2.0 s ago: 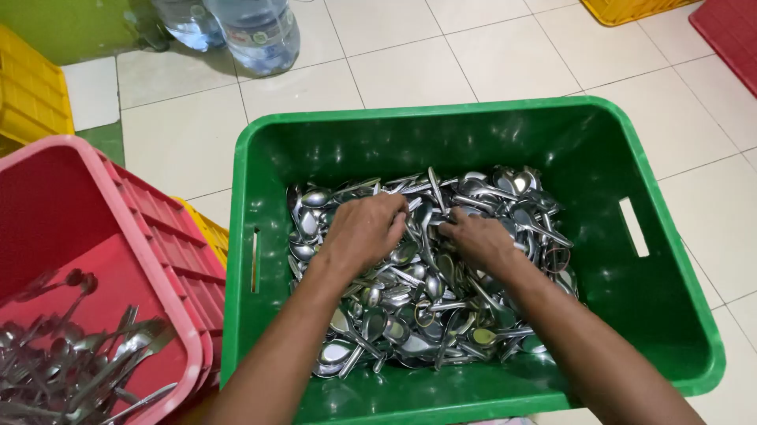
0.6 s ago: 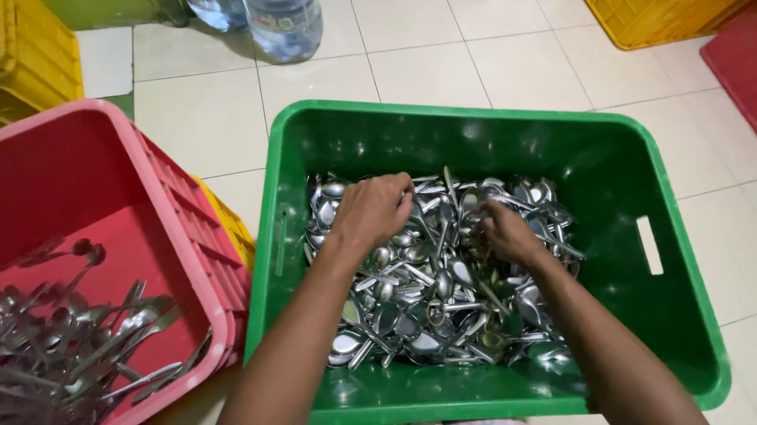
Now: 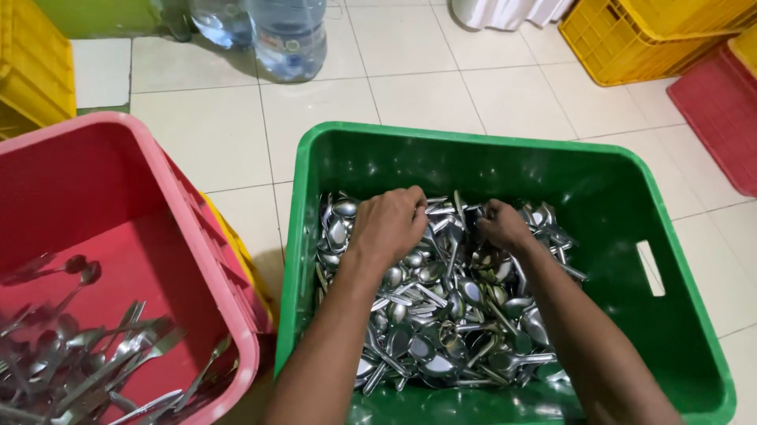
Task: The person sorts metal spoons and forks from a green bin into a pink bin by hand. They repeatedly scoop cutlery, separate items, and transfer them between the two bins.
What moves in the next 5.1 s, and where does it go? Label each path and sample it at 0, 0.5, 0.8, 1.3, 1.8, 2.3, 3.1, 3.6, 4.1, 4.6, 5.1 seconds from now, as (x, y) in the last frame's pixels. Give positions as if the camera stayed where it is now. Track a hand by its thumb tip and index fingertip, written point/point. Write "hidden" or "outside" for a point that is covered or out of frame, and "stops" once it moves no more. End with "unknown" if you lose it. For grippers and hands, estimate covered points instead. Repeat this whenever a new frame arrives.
bunch of metal cutlery: hidden hidden hidden hidden hidden hidden (444, 214) (508, 207) hidden hidden hidden
left hand: (419, 212)/(417, 214) (420, 214)/(417, 217) (415, 229)/(410, 229) (399, 182)/(392, 158) (351, 145)/(362, 139) (346, 136)/(365, 141) (424, 208)/(412, 199) (426, 220)/(428, 198) (448, 222)/(447, 216) (457, 233)/(444, 205) (427, 248)/(419, 234)
right hand: (477, 224)/(484, 217) (443, 247)/(460, 230) (449, 233)/(450, 222) (444, 211)/(442, 187) (436, 231)/(431, 212) (402, 215)/(404, 216) (447, 228)/(452, 223) (497, 207)/(502, 205) (483, 224)/(476, 196) (497, 254)/(486, 241) (494, 289)/(479, 273)

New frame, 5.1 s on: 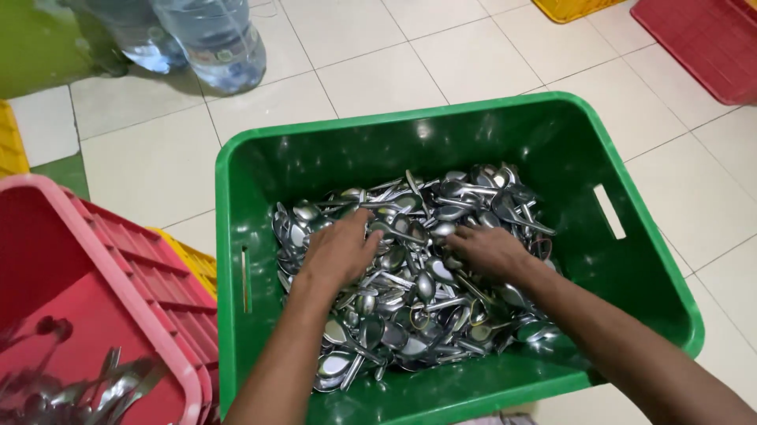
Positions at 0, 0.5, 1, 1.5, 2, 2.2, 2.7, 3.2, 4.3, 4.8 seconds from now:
bunch of metal cutlery: hidden (500, 223) (487, 237) (472, 254) (453, 273) (442, 275) (498, 187) (499, 189) (501, 191) (523, 183)
left hand: (374, 235)/(368, 222) (371, 243)/(358, 236) (372, 245)/(360, 239) (374, 242)/(362, 232) (447, 238)/(437, 273) (456, 241)/(430, 262) (403, 274)/(381, 263) (388, 269)/(377, 258) stops
right hand: (467, 255)/(449, 242) (499, 188)/(496, 160) (462, 189)/(450, 180) (472, 207)/(460, 193) (459, 221)/(455, 209) (440, 223)/(433, 212) (479, 173)/(476, 160) (494, 205)/(497, 197) (508, 204)/(495, 194) (532, 179)/(523, 167)

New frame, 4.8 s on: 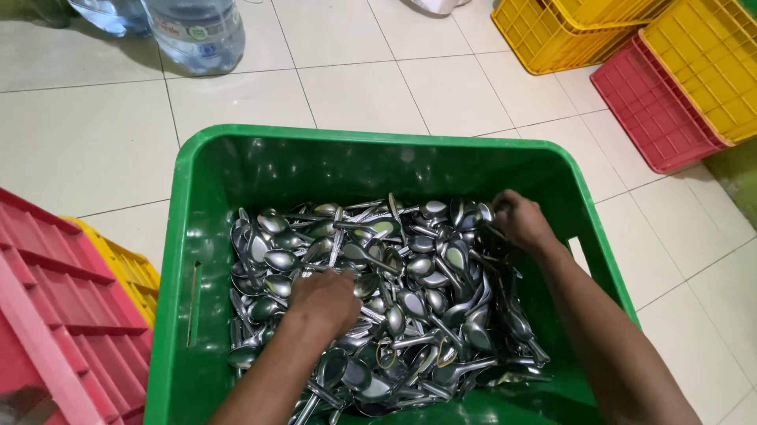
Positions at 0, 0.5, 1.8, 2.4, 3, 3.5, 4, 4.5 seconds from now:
bunch of metal cutlery: (493, 220) (474, 215) (494, 207) (471, 220) (480, 223) (504, 210) (493, 211) (492, 209)
right hand: (502, 217)/(494, 204) (468, 217)/(477, 208) (486, 200)/(494, 186) (471, 223)/(465, 211) (472, 206)/(481, 204) (507, 203)/(506, 190) (493, 212)/(499, 194) (490, 208)/(502, 196)

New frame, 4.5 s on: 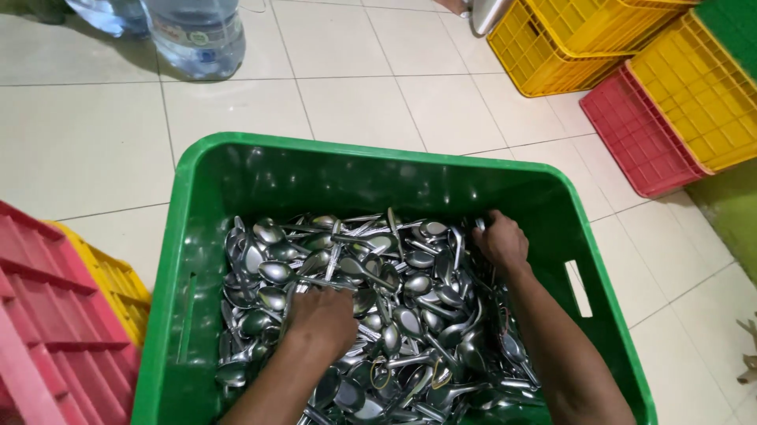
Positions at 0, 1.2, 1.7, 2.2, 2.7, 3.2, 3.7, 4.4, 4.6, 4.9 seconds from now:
bunch of metal cutlery: (480, 234) (495, 238) (442, 237) (437, 228) (446, 233) (439, 235) (459, 244) (452, 242) (448, 241) (462, 230)
left hand: (333, 320)/(332, 315) (342, 323)/(339, 308) (352, 324)/(346, 316) (362, 301)/(359, 302) (371, 299)/(365, 304) (361, 296)/(366, 302) (361, 295)/(363, 301) (368, 296)/(368, 304) (369, 296)/(370, 304) (365, 331)/(348, 328)
right hand: (479, 233)/(490, 221) (512, 196)/(522, 175) (437, 227)/(427, 215) (435, 235)/(433, 205) (441, 244)/(437, 223) (441, 235)/(423, 207) (449, 245)/(451, 234) (451, 234)/(435, 214) (440, 230)/(427, 213) (457, 203)/(455, 193)

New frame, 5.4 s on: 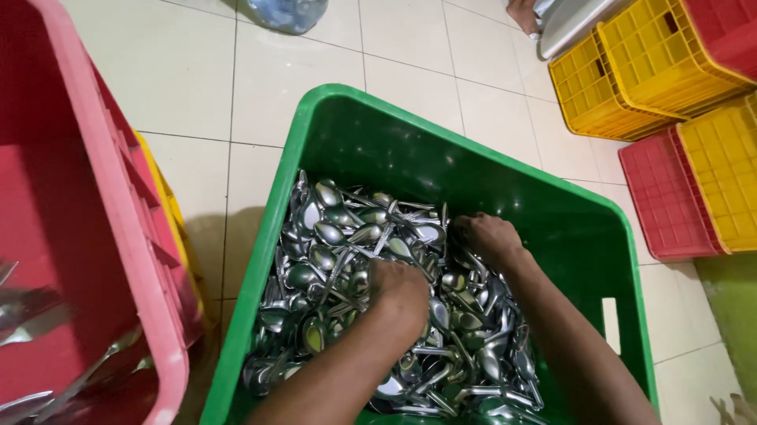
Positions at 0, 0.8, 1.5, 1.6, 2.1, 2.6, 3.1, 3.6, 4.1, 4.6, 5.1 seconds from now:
bunch of metal cutlery: (468, 242) (506, 295) outside outside (575, 404) (562, 369) (558, 364) (479, 387) (471, 388) (468, 403) (424, 388)
left hand: (411, 280)/(412, 287) (497, 281)/(450, 262) (456, 413)/outside outside (395, 348)/(375, 334) (407, 239)/(409, 223) (397, 226)/(389, 225) (460, 388)/(439, 392) outside/(460, 419) (453, 381)/(442, 404) (428, 421)/(392, 393)
right hand: (472, 237)/(461, 227) (495, 281)/(489, 269) outside outside/(526, 423) (597, 407)/(627, 376) (597, 353)/(596, 338) (587, 343)/(588, 328) (484, 363)/(492, 338) (490, 361)/(497, 327) (527, 380)/(516, 367) (452, 378)/(451, 346)

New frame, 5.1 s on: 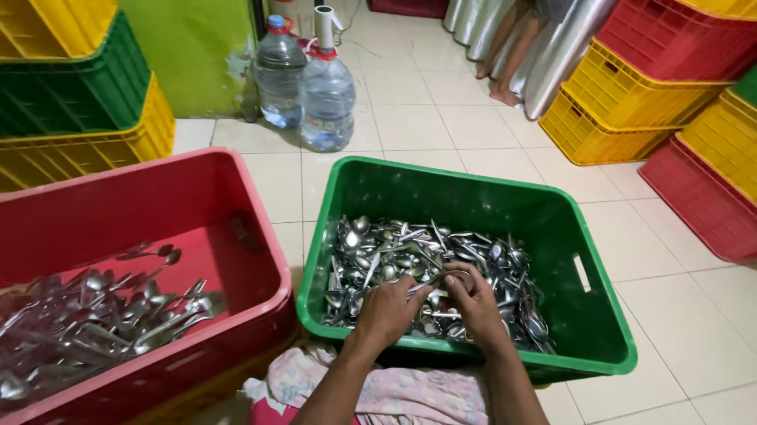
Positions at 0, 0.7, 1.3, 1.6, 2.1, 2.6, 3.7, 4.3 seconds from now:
bunch of metal cutlery: (431, 286) (387, 305) (384, 299) (382, 299) (384, 299) (383, 290) (366, 326) hidden
left hand: (427, 288)/(414, 295) (399, 281)/(401, 310) (371, 265)/(393, 262) (371, 271)/(366, 238) (380, 271)/(381, 255) (385, 264)/(394, 274) (186, 305)/(179, 310) (179, 266)/(180, 261)
right hand: (449, 279)/(446, 265) (408, 321)/(388, 316) (389, 333)/(393, 322) (386, 334)/(393, 321) (384, 344)/(391, 311) (380, 334)/(386, 324) (377, 358)/(364, 339) (505, 281)/(509, 270)

